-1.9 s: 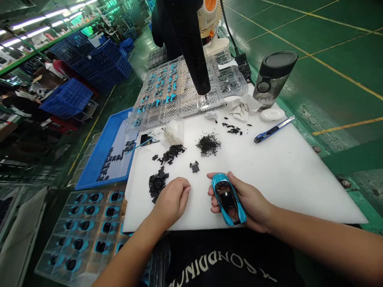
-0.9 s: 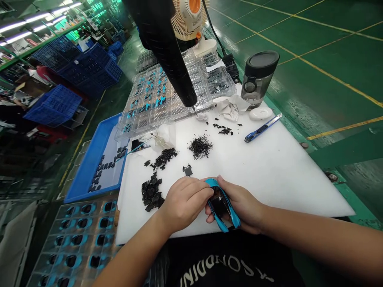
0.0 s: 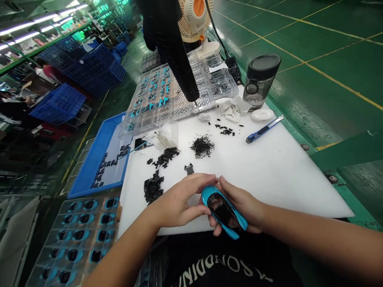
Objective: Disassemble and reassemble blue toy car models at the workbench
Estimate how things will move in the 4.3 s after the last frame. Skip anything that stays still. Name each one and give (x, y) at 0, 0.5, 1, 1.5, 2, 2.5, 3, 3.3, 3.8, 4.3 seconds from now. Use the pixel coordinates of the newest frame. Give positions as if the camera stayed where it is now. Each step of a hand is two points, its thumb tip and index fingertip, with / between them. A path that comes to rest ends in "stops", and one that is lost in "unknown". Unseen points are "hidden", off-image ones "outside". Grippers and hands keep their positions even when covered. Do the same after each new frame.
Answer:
blue toy car: (224, 211) (189, 207) (183, 207) (119, 235) (142, 250) (180, 247) (181, 219) (181, 217) (185, 217) (184, 223)
black electric screwdriver: (174, 44) (174, 44) (174, 44) (174, 44) (174, 44) (164, 16) (102, 102) (130, 135) (140, 139) (154, 150)
left hand: (209, 211)/(217, 177) (198, 209)/(194, 171) (202, 211)/(196, 173) (187, 185)/(188, 189) (196, 181)/(195, 188) outside unknown
right hand: (217, 174)/(196, 193) (208, 206)/(202, 189) (208, 210)/(199, 195) (198, 182)/(192, 190) (204, 180)/(194, 185) (210, 180)/(201, 185) (211, 179)/(200, 181) (212, 178)/(202, 180) (212, 179)/(203, 180) (209, 179)/(203, 178)

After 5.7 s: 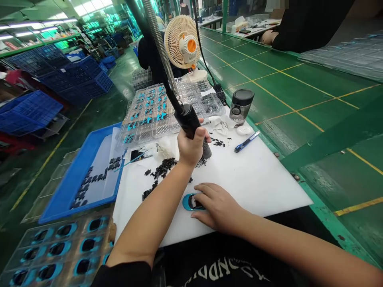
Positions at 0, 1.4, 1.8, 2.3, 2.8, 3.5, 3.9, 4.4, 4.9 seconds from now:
blue toy car: (196, 203) (193, 205) (193, 205) (193, 205) (193, 205) (201, 207) (213, 198) (220, 212) (215, 215)
black electric screwdriver: (193, 128) (154, 139) (157, 140) (156, 141) (180, 112) (183, 81) stops
left hand: (200, 126)/(201, 121) (125, 157)/(174, 126) (121, 167)/(175, 127) (108, 176)/(175, 130) (162, 124)/(179, 109) (187, 226)/(177, 192) (202, 202)/(200, 194) (205, 216)/(206, 215) (209, 248)/(202, 216)
right hand: (194, 213)/(192, 203) (210, 167)/(210, 170) (214, 164)/(212, 174) (215, 164)/(214, 180) (221, 167)/(214, 171) (204, 220)/(197, 203) (214, 199)/(203, 206) (217, 229)/(205, 211) (215, 231)/(204, 204)

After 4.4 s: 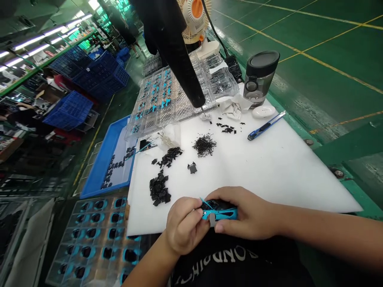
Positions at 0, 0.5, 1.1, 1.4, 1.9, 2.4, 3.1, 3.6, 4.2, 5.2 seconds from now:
blue toy car: (218, 212) (214, 214) (207, 218) (206, 218) (206, 218) (209, 215) (206, 214) (212, 200) stops
left hand: (203, 213)/(202, 212) (204, 249)/(200, 213) (215, 236)/(203, 212) (214, 232)/(200, 219) (214, 237)/(203, 216) (200, 211)/(205, 214) (204, 219)/(205, 213) (206, 198)/(204, 185) (206, 206)/(197, 181) (208, 196)/(204, 183)
right hand: (215, 229)/(205, 207) (215, 230)/(206, 198) (213, 230)/(205, 203) (214, 231)/(205, 202) (214, 229)/(205, 200) (215, 229)/(205, 198) (215, 228)/(205, 199) (217, 201)/(214, 210) (217, 208)/(215, 212) (217, 196)/(215, 208)

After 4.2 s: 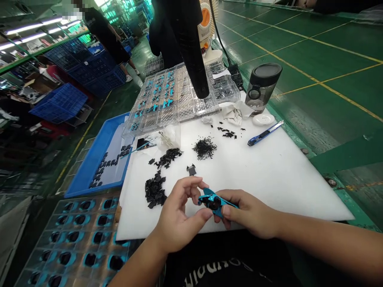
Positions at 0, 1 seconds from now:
left hand: (208, 210)/(200, 183) (210, 199)/(207, 186)
right hand: (220, 212)/(215, 216) (220, 199)/(215, 212)

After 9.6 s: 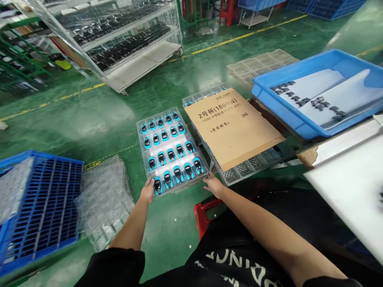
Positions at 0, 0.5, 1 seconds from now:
left hand: (154, 178)/(154, 177) (153, 178)/(154, 176) (152, 186)/(155, 186)
right hand: (203, 175)/(203, 172) (202, 175)/(204, 172) (205, 188)/(206, 187)

